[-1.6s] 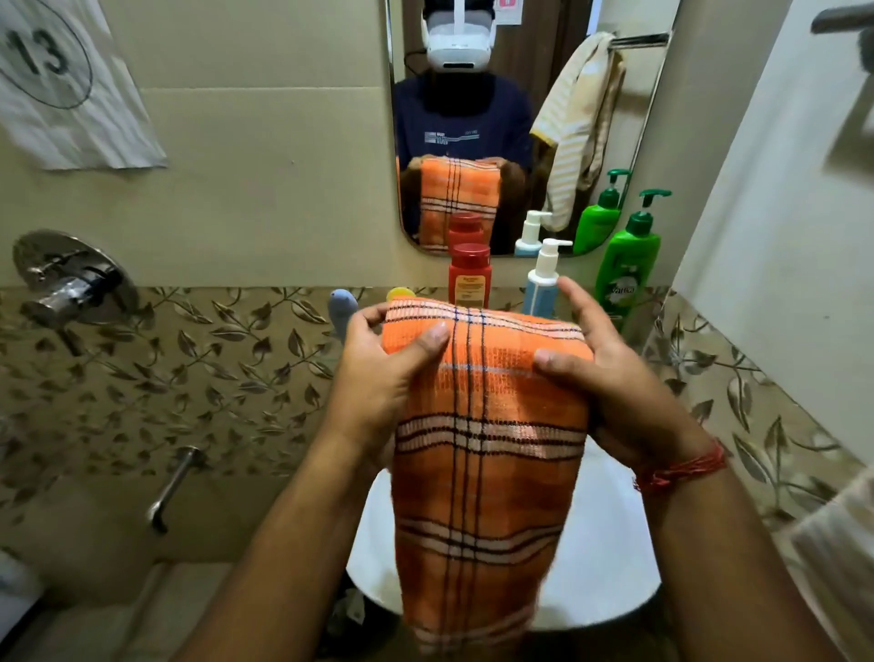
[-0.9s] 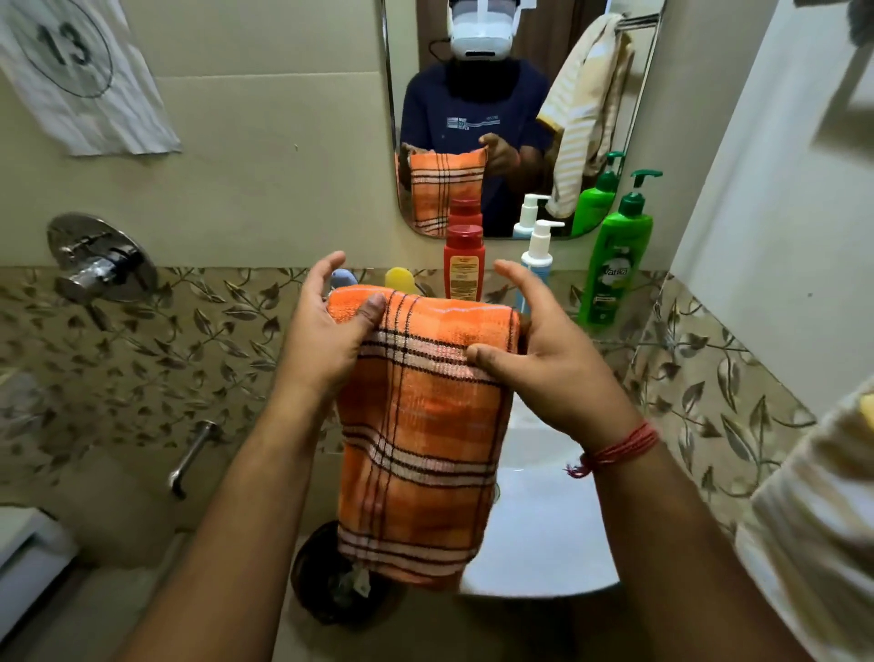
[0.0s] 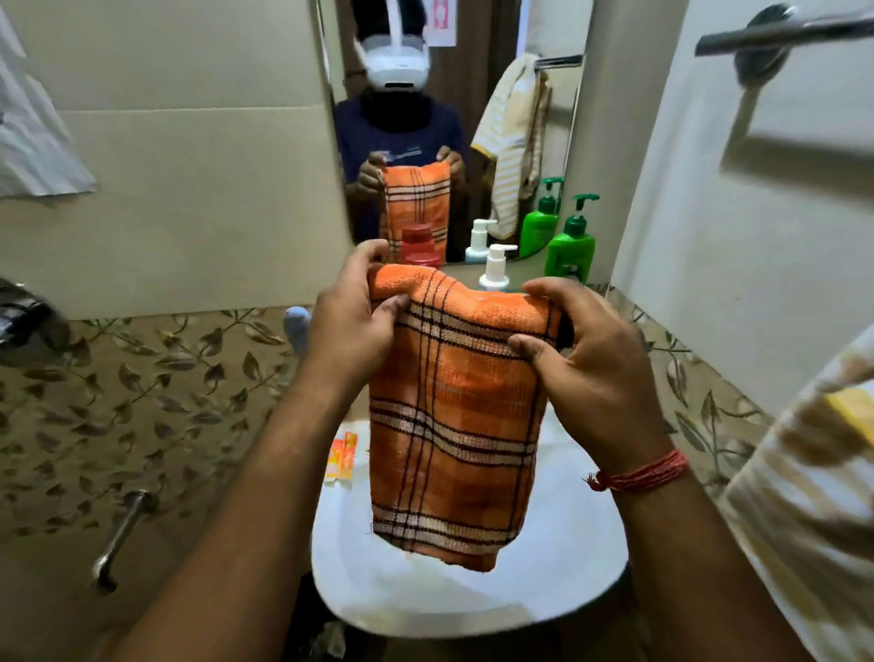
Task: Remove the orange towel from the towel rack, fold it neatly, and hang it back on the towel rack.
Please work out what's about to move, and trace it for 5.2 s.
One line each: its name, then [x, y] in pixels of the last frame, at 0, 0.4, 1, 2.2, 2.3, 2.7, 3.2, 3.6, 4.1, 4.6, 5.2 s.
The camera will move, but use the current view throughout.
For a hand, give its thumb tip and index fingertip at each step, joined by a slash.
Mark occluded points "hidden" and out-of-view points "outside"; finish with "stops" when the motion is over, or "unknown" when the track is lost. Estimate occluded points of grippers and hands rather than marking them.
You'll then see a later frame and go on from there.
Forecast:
orange plaid towel: [457, 410] [554, 308] [818, 136] [807, 206] [803, 194] [783, 187] [788, 167] [788, 177] [801, 161] [814, 157] [812, 139]
left hand: [404, 292]/[390, 238] [531, 131]/[524, 104] outside outside outside outside/[872, 10] outside outside outside/[817, 16] outside/[819, 17] outside/[816, 21]
right hand: [516, 337]/[527, 283] [613, 155]/[647, 82] outside outside outside [810, 75]/[835, 73] [820, 60]/outside [814, 69]/[830, 45] [811, 84]/outside [748, 191]/[737, 201] [821, 104]/outside

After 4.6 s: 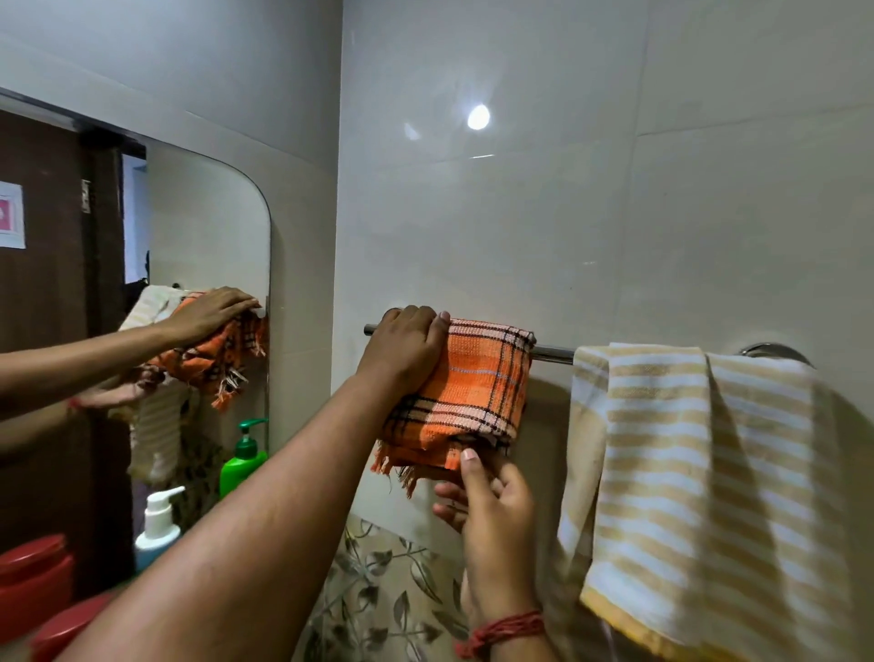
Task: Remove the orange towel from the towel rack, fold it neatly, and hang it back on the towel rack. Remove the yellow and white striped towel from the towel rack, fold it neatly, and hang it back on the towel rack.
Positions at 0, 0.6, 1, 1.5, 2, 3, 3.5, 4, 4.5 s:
orange plaid towel: [464, 403] [466, 395] [466, 397] [468, 400] [464, 406] [460, 402] [472, 406] [483, 525] [483, 525]
yellow and white striped towel: [703, 498] [703, 498] [703, 498] [703, 498] [703, 498] [703, 498] [703, 498] [679, 525] [714, 507]
left hand: [441, 314]/[436, 326] [442, 313]/[435, 327] [441, 314]/[436, 326] [442, 315]/[436, 327] [440, 314]/[435, 328] [426, 317]/[429, 326] [459, 371]/[445, 323] [662, 456]/[623, 432] [695, 466]/[698, 453]
right hand: [468, 452]/[462, 458] [513, 423]/[505, 390] [492, 448]/[504, 421] [480, 405]/[527, 393] [507, 469]/[544, 460] [467, 376]/[467, 338] [566, 342]/[577, 285] [703, 455]/[774, 428] [736, 538]/[701, 497]

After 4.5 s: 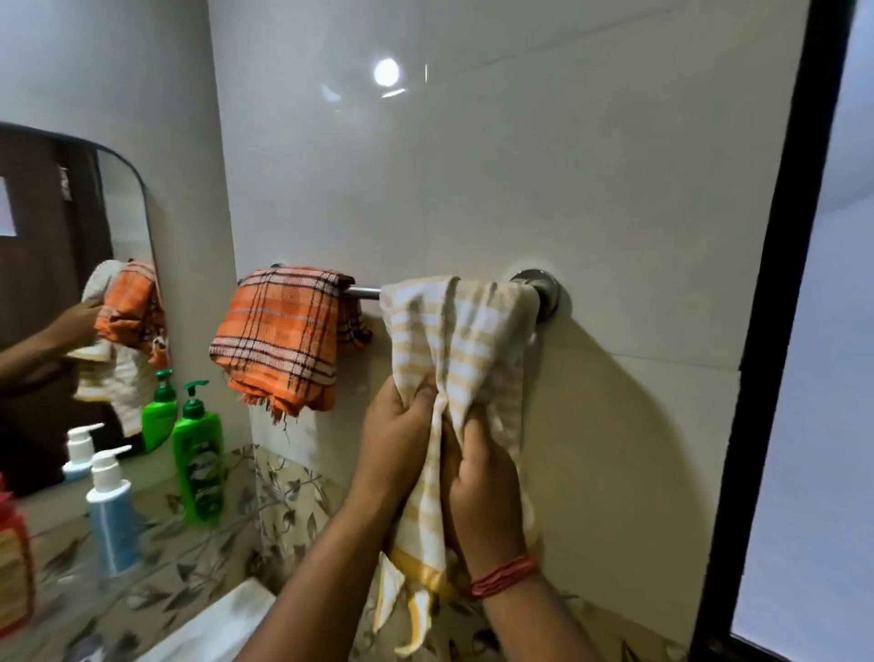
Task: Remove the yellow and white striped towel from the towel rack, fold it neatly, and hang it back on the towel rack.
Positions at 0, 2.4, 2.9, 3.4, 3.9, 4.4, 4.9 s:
yellow and white striped towel: [451, 410] outside outside outside outside outside outside
left hand: [433, 375]/[445, 366] outside outside outside outside unknown
right hand: [448, 430]/[447, 402] outside [79, 507]/outside outside outside unknown

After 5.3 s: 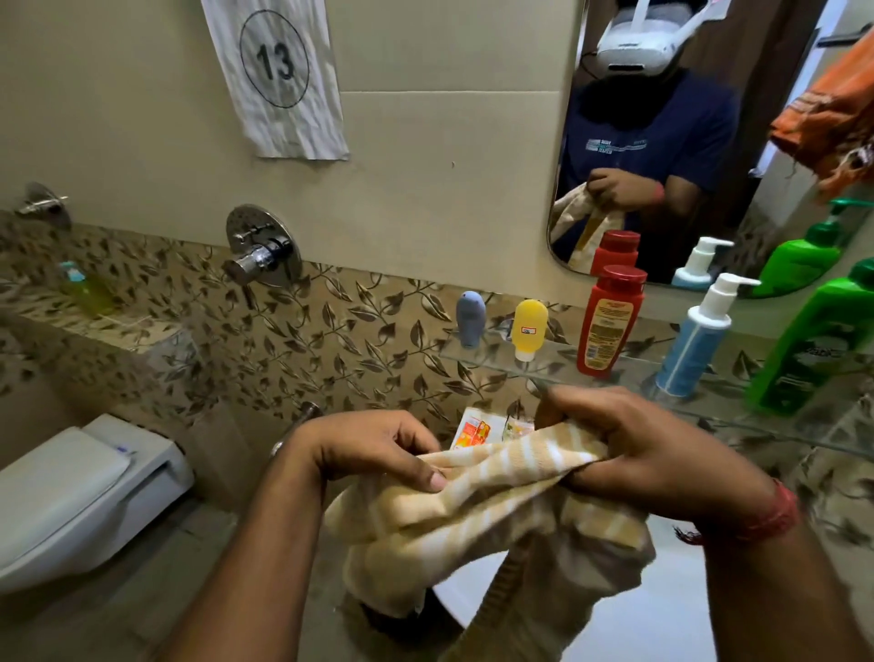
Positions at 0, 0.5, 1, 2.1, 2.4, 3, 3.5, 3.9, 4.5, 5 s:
yellow and white striped towel: [498, 525] [459, 568] [420, 598] [533, 488] [593, 423] [493, 432] [586, 358] [509, 329] [519, 377] [467, 359]
left hand: [446, 485]/[446, 491] [485, 410]/[475, 432] [450, 465]/[471, 429] [506, 343]/[509, 317] [423, 283]/[437, 292] [334, 118]/[339, 87] [542, 219]/[533, 267] outside [486, 155]/[454, 126] [464, 135]/[453, 175]
right hand: [542, 471]/[531, 445] [483, 435]/[468, 449] [479, 494]/[467, 453] [652, 253]/[611, 255] [701, 218]/[667, 216] [636, 227]/[601, 284] [603, 85]/[589, 126] [515, 200]/[529, 146] [567, 187]/[533, 222] [509, 227]/[494, 248]

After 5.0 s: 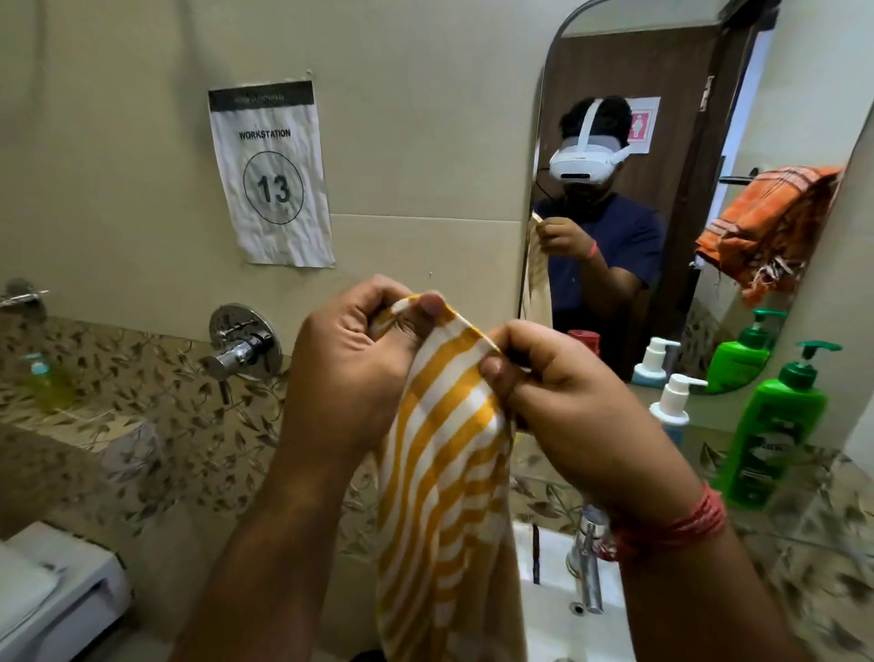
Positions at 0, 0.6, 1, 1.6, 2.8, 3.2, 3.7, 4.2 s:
yellow and white striped towel: [448, 485] [415, 484] [379, 489] [403, 543] [378, 558] outside [415, 602] outside
left hand: [442, 295]/[433, 321] [380, 269]/[389, 299] [271, 236]/[266, 276] [421, 352]/[410, 401] [204, 308]/[237, 373] [482, 496]/[484, 462] [269, 343]/[292, 376] [507, 508]/[495, 513]
right hand: [482, 358]/[469, 377] [477, 428]/[450, 424] [479, 450]/[471, 449] [460, 445]/[448, 453] [509, 530]/[482, 514] [455, 476]/[430, 486] [557, 565]/[532, 543] [488, 500]/[488, 521]

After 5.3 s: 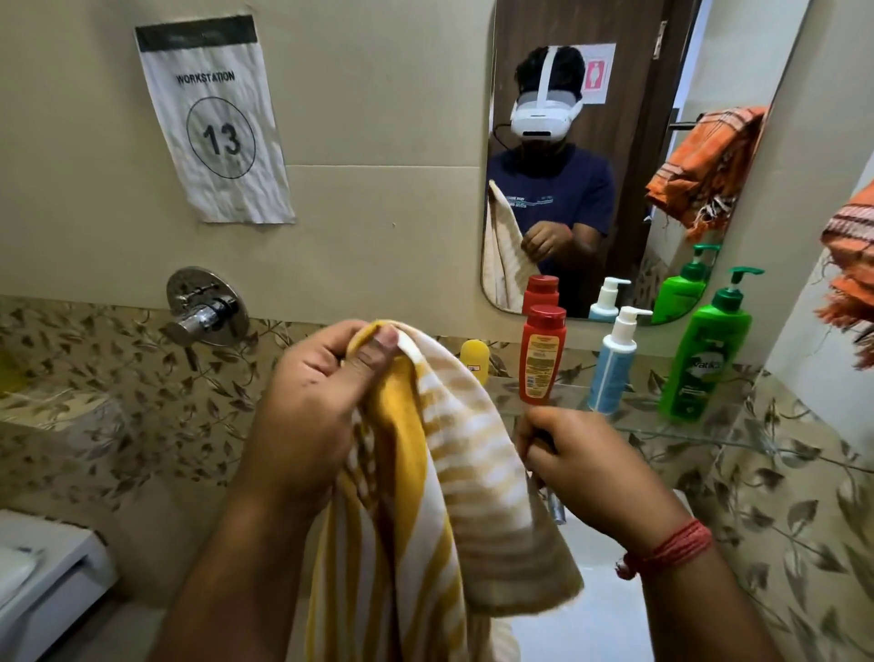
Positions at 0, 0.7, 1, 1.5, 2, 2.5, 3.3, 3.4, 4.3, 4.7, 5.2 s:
yellow and white striped towel: [430, 505] [414, 551] [418, 529] [424, 498] [538, 530] [405, 522] [483, 506] [484, 504] [484, 501] [492, 515] [496, 511]
left hand: [390, 330]/[411, 354] [457, 357]/[439, 419] [434, 354]/[431, 404] [414, 330]/[415, 385] [443, 353]/[477, 363] [414, 307]/[456, 327] [408, 339]/[432, 340] [423, 344]/[440, 344] [486, 388]/[493, 385] [504, 412]/[510, 408] [501, 401]/[507, 398]
right hand: [528, 439]/[516, 454] [466, 443]/[456, 451] [544, 460]/[523, 464] [566, 410]/[554, 392] [572, 352]/[565, 364] [410, 398]/[425, 362] [496, 367]/[467, 359] [487, 377]/[471, 369] [487, 376]/[476, 386] [497, 408]/[480, 427] [499, 402]/[489, 387]

